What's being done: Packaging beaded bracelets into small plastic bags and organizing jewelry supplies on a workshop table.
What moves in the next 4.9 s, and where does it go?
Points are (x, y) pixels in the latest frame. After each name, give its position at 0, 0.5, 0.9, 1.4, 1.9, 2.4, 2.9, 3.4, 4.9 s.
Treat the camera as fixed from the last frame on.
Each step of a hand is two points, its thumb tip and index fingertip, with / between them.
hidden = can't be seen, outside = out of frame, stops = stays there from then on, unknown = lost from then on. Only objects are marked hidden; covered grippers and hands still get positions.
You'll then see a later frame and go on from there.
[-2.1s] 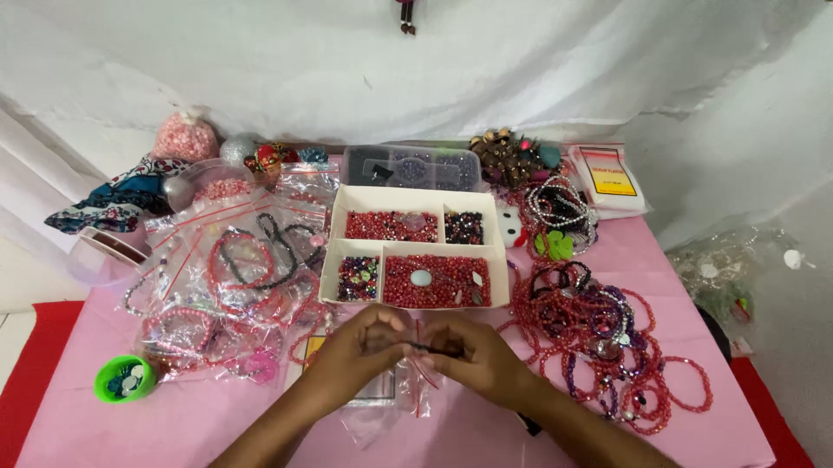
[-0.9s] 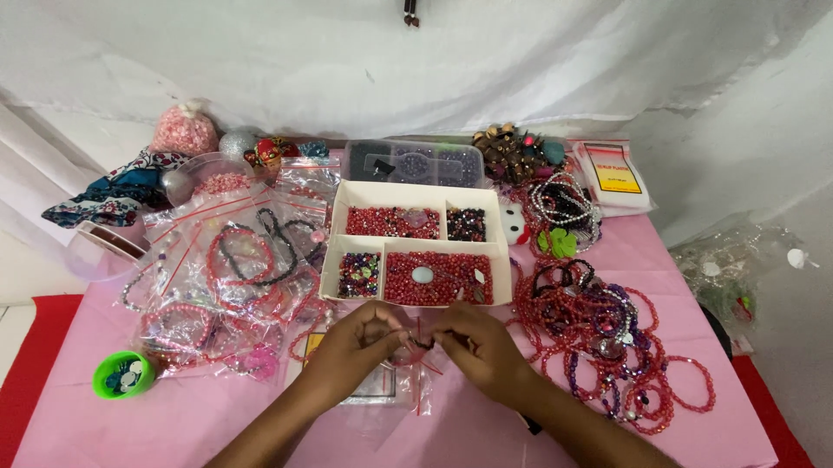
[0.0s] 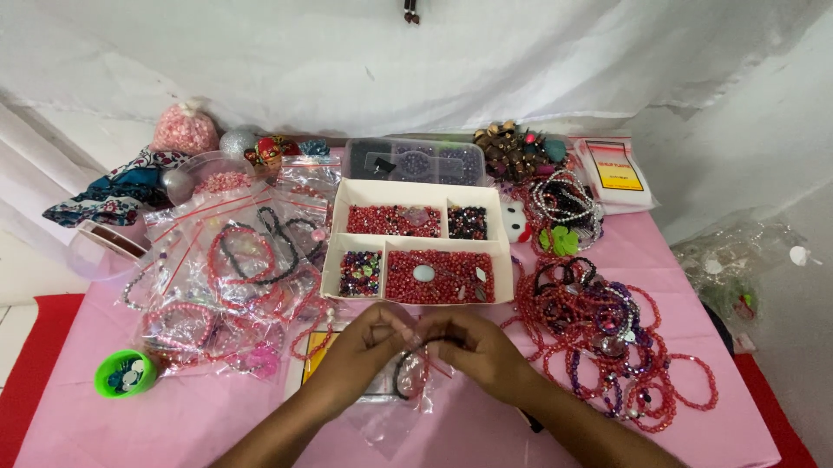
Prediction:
red and black beaded bracelet: (411, 369) (420, 375) (403, 353) (406, 346) (416, 370) (407, 379) (398, 383) (393, 389) (407, 381)
small clear zip bag: (391, 406) (401, 404) (396, 376) (403, 364) (414, 374) (405, 373) (395, 376) (393, 377) (406, 371)
left hand: (412, 335)/(404, 334) (411, 334)/(407, 336) (389, 313)/(388, 315) (389, 311)/(385, 317) (406, 325)/(406, 332) (401, 319)/(401, 328) (396, 314)/(394, 318) (397, 319)/(395, 322) (400, 320)/(399, 321)
right hand: (429, 348)/(420, 329) (446, 334)/(437, 328) (446, 327)/(440, 300) (448, 330)/(442, 312) (451, 327)/(442, 314) (438, 335)/(430, 316) (436, 344)/(422, 330) (425, 361)/(415, 342) (440, 334)/(443, 338)

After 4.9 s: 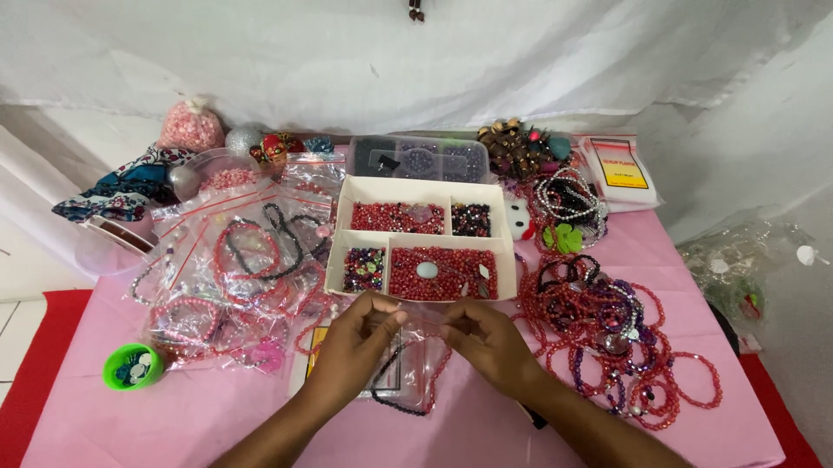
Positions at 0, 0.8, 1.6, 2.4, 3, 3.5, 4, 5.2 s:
red and black beaded bracelet: (409, 376) (414, 377) (399, 355) (313, 383) (227, 411) (227, 411) (240, 447) (222, 251)
small clear zip bag: (407, 367) (414, 368) (399, 349) (310, 380) (220, 412) (220, 412) (228, 438) (217, 243)
left hand: (402, 316)/(401, 317) (406, 317)/(404, 322) (405, 319)/(401, 303) (278, 247)/(249, 211) (418, 415)/(425, 320) (381, 355)/(383, 308) outside (283, 263)/(258, 218)
right hand: (442, 331)/(444, 334) (442, 333)/(443, 335) (453, 316)/(452, 308) (445, 319)/(440, 322) (449, 326)/(461, 345) (442, 330)/(451, 347) (438, 328)/(457, 347) (442, 331)/(437, 329)

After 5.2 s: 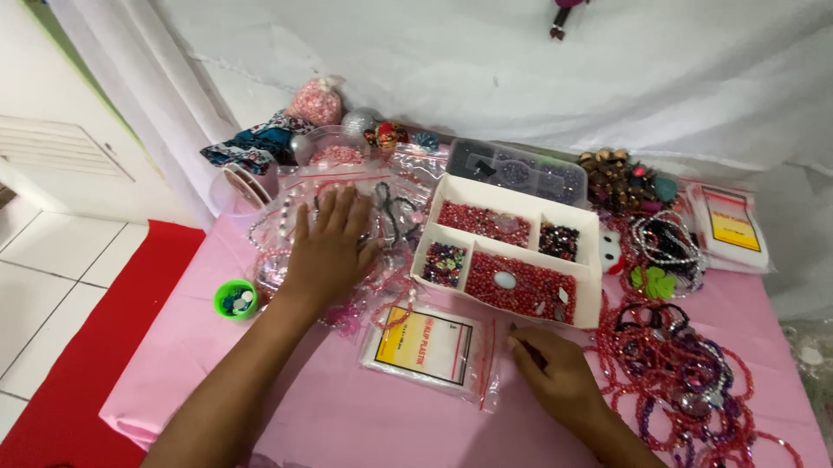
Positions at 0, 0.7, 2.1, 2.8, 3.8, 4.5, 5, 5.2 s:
red and black beaded bracelet: (336, 218) (355, 216) stops
small clear zip bag: (333, 211) (353, 212) stops
small clear zip bag: hidden hidden hidden (544, 326) (508, 345) (491, 334) (484, 326) (481, 323)
pack of zip bags with yellow label: (427, 348) (427, 348) (434, 348) (435, 345) (449, 347) stops
left hand: (379, 242)/(367, 196) (479, 417)/(504, 332) (479, 401)/(498, 321) (480, 402)/(497, 321) (496, 358)/(494, 288) (478, 328)/(453, 336) (475, 319)/(468, 328) (470, 316)/(471, 320)
right hand: (515, 342)/(507, 339) (514, 350)/(505, 346) (500, 366)/(495, 353) (578, 325)/(568, 325) (525, 342)/(507, 346) (539, 333)/(525, 330) stops

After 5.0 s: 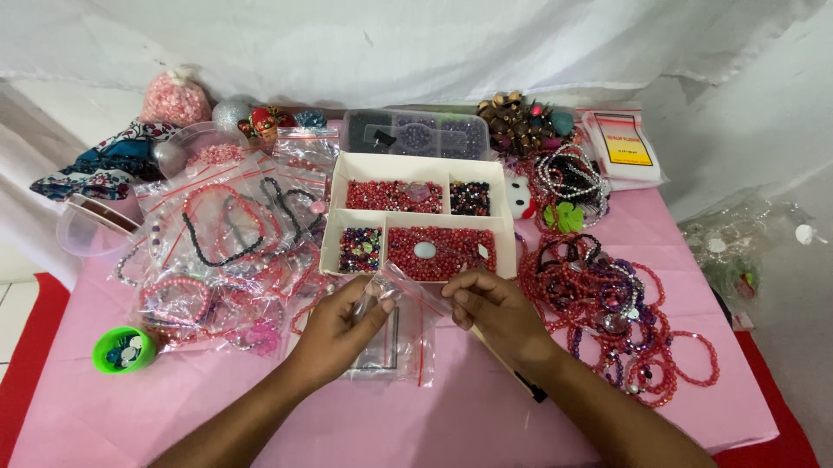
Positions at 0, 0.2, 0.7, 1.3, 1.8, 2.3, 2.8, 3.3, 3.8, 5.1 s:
small clear zip bag: (401, 306) (397, 303) (365, 270) (374, 277) (388, 302) (393, 310) (400, 322) (410, 321) (412, 294) (409, 339)
left hand: (389, 301)/(385, 312) (384, 299)/(388, 302) (348, 274)/(358, 270) (359, 279)/(362, 281) (376, 296)/(379, 299) (386, 306)/(389, 307) (396, 315)/(392, 325) (390, 314)/(382, 277) (418, 346)/(405, 356) (416, 350)/(420, 330)
right hand: (459, 296)/(447, 295) (458, 295)/(447, 295) (463, 290)/(450, 287) (493, 261)/(485, 253) (481, 259)/(474, 234) (484, 259)/(478, 228) (462, 287)/(451, 278) (442, 319)/(453, 321) (422, 353)/(444, 357) (438, 324)/(438, 324)

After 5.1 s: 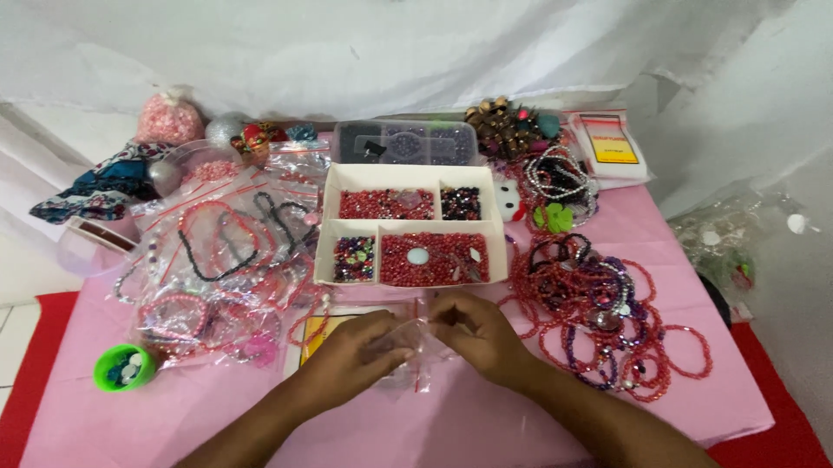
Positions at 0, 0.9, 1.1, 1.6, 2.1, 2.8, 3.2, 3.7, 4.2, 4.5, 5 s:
small clear zip bag: (404, 343) (403, 327) (400, 327) (403, 326) (410, 332) (421, 336) (394, 370) (399, 351) stops
red beaded bracelet: hidden hidden hidden hidden hidden (635, 289) (434, 306) (420, 278) (424, 282) (431, 283) (437, 300)
bunch of red and purple bracelets: (586, 286) (591, 281) (630, 262) (623, 282) (588, 287) stops
left hand: (410, 355)/(413, 335) (391, 338)/(394, 329) (387, 337)/(392, 327) (392, 337)/(397, 323) (399, 340)/(393, 294) (405, 337)/(409, 315) (370, 319)/(417, 325) (354, 290)/(374, 295) (346, 289)/(368, 279) (350, 294)/(371, 286) (369, 312)/(397, 302)
right hand: (431, 328)/(431, 327) (584, 299)/(585, 257) (627, 270)/(617, 257) (639, 264)/(629, 255) (620, 283)/(624, 283) (648, 271)/(628, 274) (492, 277)/(481, 284) (502, 266)/(494, 280) (505, 266)/(490, 275) (512, 265)/(502, 278) (499, 281)/(493, 281)

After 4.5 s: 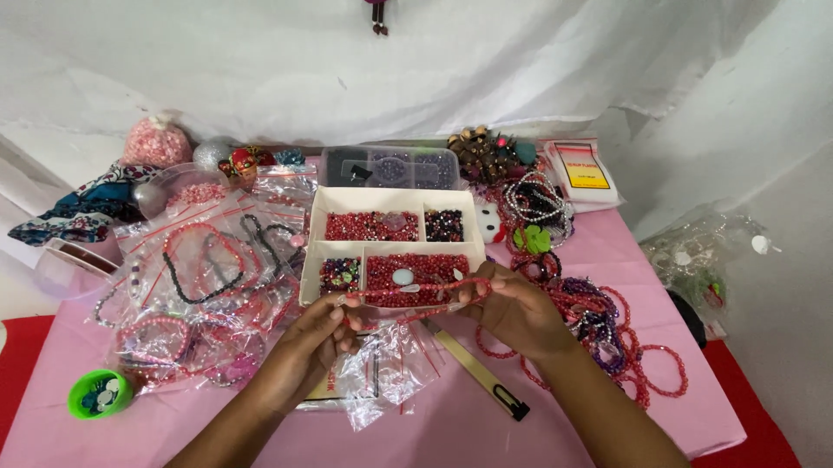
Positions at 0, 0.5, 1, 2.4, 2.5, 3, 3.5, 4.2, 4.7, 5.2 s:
small clear zip bag: (391, 369) (389, 370) (391, 370) (392, 347) stops
red beaded bracelet: (416, 300) (422, 317) (412, 318) (395, 326) (395, 326) (409, 341) (407, 342) (398, 339) stops
left hand: (337, 312)/(358, 304) (356, 330)/(383, 320) (371, 338)/(383, 307) (401, 363)/(404, 354) (401, 364)/(405, 353) (412, 375)/(416, 362) (407, 371)/(406, 364) (399, 363)/(400, 363) (400, 368)/(399, 367) (398, 373)/(396, 367)
right hand: (494, 282)/(484, 295) (482, 298)/(476, 298) (471, 313)/(465, 316) (414, 368)/(410, 357) (414, 361)/(409, 351) (418, 355)/(416, 352) (417, 352)/(418, 354) (417, 350)/(415, 362) (415, 362)/(413, 366) (414, 367)/(417, 369)

